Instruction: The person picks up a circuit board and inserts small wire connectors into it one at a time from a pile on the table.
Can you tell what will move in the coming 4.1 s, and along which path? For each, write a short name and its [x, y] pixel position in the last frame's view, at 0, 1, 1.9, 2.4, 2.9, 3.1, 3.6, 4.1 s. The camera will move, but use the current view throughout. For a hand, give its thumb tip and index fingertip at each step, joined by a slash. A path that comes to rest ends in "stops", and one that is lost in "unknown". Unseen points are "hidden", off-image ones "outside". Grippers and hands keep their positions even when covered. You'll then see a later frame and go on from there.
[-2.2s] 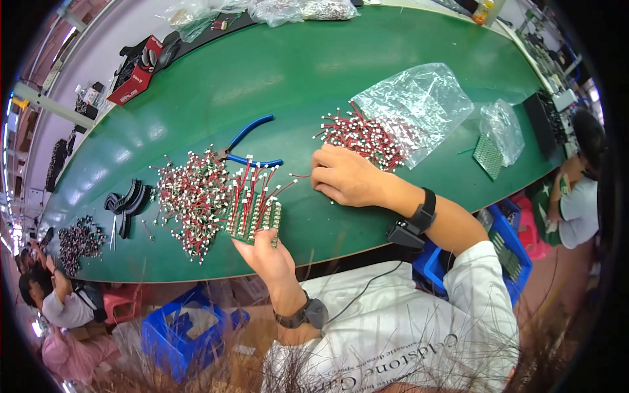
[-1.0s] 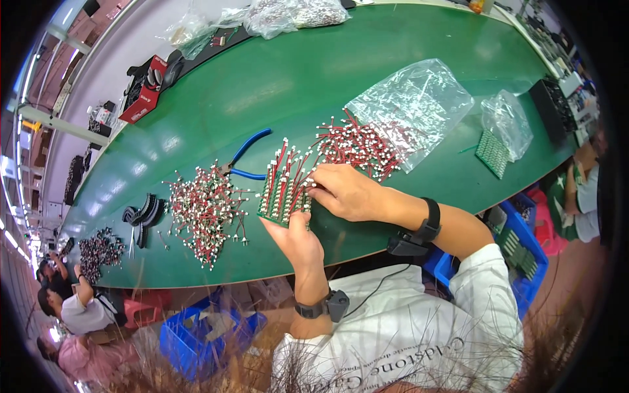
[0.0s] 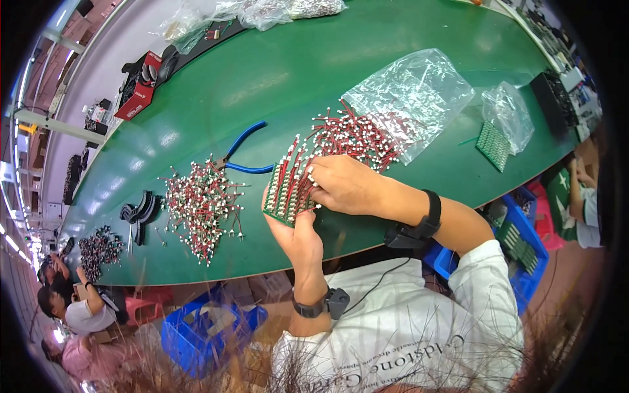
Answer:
green circuit board with white sockets: [288, 196] [285, 200] [254, 219] [259, 213] [279, 196] [286, 192] [293, 191] [295, 194]
red wire with white connectors: hidden hidden [295, 180] [296, 179] [322, 180] [314, 180] [318, 180] [316, 184]
left hand: [306, 209]/[278, 182] [303, 208]/[276, 185] [271, 231]/[247, 209] [276, 222]/[252, 198] [298, 209]/[275, 183] [306, 203]/[288, 178] [312, 202]/[299, 180] [311, 207]/[305, 191]
right hand: [315, 191]/[317, 180] [314, 193]/[312, 181] [317, 182]/[314, 177] [313, 172]/[306, 166] [314, 185]/[316, 178] [315, 185]/[320, 178] [318, 185]/[325, 179] [318, 187]/[320, 178]

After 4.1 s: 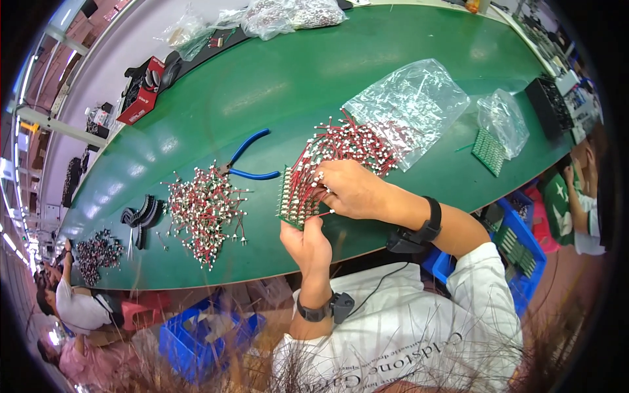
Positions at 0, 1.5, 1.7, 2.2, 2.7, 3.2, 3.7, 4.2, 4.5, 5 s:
green circuit board with white sockets: [298, 199] [289, 200] [293, 200] [291, 202] [285, 204] [251, 221] [263, 216] [282, 205] [289, 204] [292, 203]
red wire with white connectors: hidden hidden hidden hidden hidden [295, 185] [299, 190] [303, 204] [310, 207] [318, 208]
left hand: [313, 213]/[307, 197] [307, 214]/[292, 194] [310, 212]/[296, 192] [309, 216]/[295, 197] [300, 216]/[286, 197] [266, 229]/[249, 211] [277, 226]/[260, 204] [301, 219]/[283, 198] [309, 219]/[290, 199] [312, 215]/[295, 196]
right hand: [320, 194]/[322, 185] [310, 200]/[316, 194] [312, 200]/[315, 194] [310, 201]/[310, 195] [312, 196]/[309, 189] [301, 190]/[298, 181] [306, 194]/[305, 189] [309, 209]/[312, 203] stops

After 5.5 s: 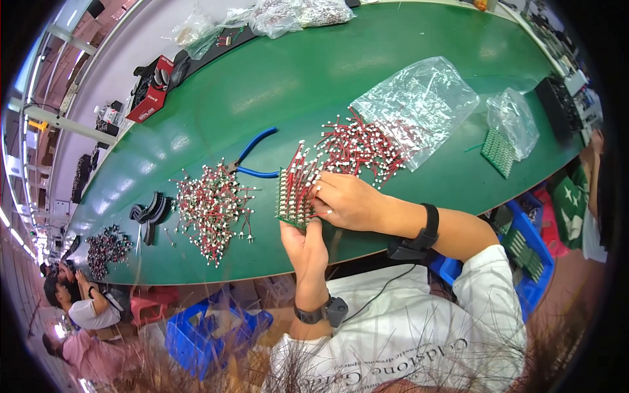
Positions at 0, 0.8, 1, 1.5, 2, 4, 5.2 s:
green circuit board with white sockets: [296, 200] [256, 212] [255, 214] [263, 219] [267, 212] [321, 180] [268, 199]
red wire with white connectors: hidden [349, 188] [348, 189] [330, 183] [337, 182] [346, 186] hidden
left hand: [314, 214]/[298, 193] [274, 223]/[256, 202] [270, 229]/[253, 208] [277, 227]/[262, 210] [284, 222]/[269, 205] [334, 198]/[317, 175] [287, 210]/[267, 188]
right hand: [318, 206]/[319, 198] [354, 187]/[342, 183] [358, 194]/[350, 193] [337, 174]/[334, 170] [340, 168]/[334, 168] [333, 193]/[333, 184] [329, 184]/[310, 167]

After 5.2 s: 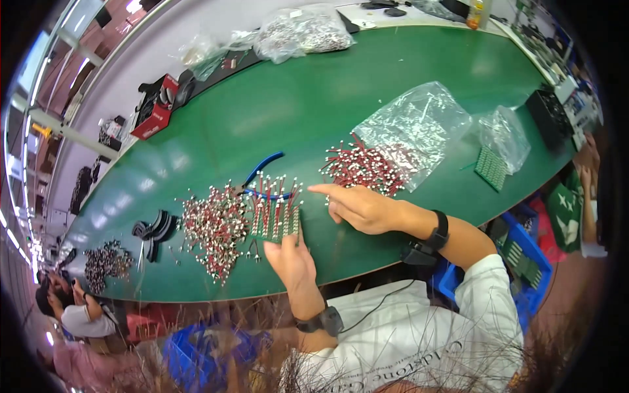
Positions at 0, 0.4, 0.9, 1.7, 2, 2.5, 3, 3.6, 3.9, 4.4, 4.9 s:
green circuit board with white sockets: [275, 221] [295, 218] [298, 217] [307, 215] [308, 216] [308, 215] [289, 222] [283, 233] [287, 230] [288, 226] [293, 219]
red wire with white connectors: [327, 200] [326, 210] [327, 216] [330, 221] [333, 222] [335, 218] [319, 223] hidden hidden hidden hidden
left hand: [293, 231]/[274, 211] [315, 231]/[296, 209] [316, 229]/[298, 207] [327, 228]/[311, 210] [330, 227]/[315, 210] [327, 232]/[314, 209] [304, 236]/[286, 217] [296, 243]/[275, 224] [299, 242]/[280, 222] [301, 239]/[282, 220] [310, 232]/[288, 213]
right hand: [333, 207]/[315, 191] [332, 212]/[328, 209] [332, 223]/[317, 208] [330, 228]/[329, 221] [329, 229]/[332, 221] [329, 226]/[329, 219] [334, 215]/[330, 209] [344, 208]/[342, 203] [345, 208]/[342, 202] [339, 184]/[335, 182] [338, 202]/[338, 201]

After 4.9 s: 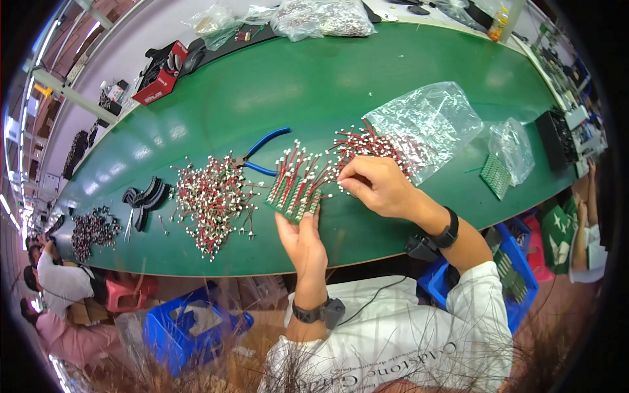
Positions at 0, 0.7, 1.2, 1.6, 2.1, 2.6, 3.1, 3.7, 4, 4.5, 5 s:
green circuit board with white sockets: [294, 197] [316, 189] [318, 192] [312, 192] [275, 203] [278, 203] [282, 197] [293, 188] [309, 185] [314, 186] [307, 188]
red wire with white connectors: [343, 187] [342, 202] [341, 201] [345, 199] hidden hidden hidden hidden hidden hidden hidden
red wire with white connectors: hidden hidden hidden hidden hidden [332, 186] [341, 177] [336, 210] [335, 199] [339, 200] [333, 202]
left hand: [309, 213]/[288, 191] [339, 203]/[321, 186] [335, 209]/[324, 191] [329, 210]/[317, 191] [296, 217]/[278, 197] [299, 217]/[282, 197] [305, 209]/[288, 191] [315, 201]/[298, 184] [328, 200]/[314, 184] [331, 202]/[322, 188] [323, 210]/[309, 189]
right hand: [344, 185]/[344, 183] [336, 206]/[336, 200] [337, 205]/[336, 201] [335, 202]/[335, 196] [344, 190]/[338, 184] [343, 184]/[341, 180] [342, 170]/[338, 168] [336, 203]/[335, 198] [330, 207]/[331, 200] [332, 208]/[333, 201] [326, 206]/[330, 201]

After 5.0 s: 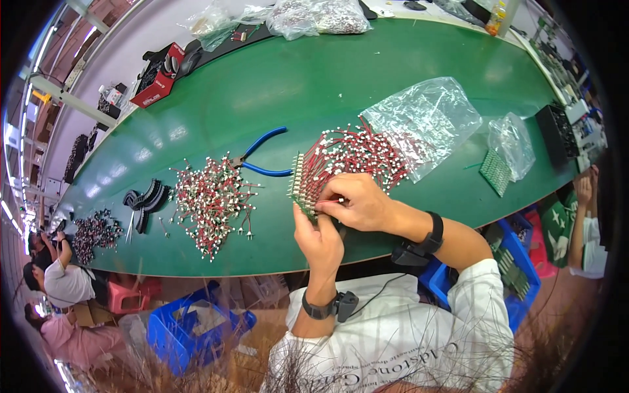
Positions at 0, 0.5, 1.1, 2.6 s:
green circuit board with white sockets: [306, 187] [261, 203] [298, 195] [314, 194]
red wire with white connectors: hidden hidden [323, 208] [339, 212]
left hand: [322, 208]/[307, 187] [283, 215]/[266, 200] [319, 206]/[305, 195] [327, 212]/[310, 195]
right hand: [324, 204]/[328, 199] [339, 216]/[336, 211] [326, 218]/[325, 212] [328, 219]/[332, 213]

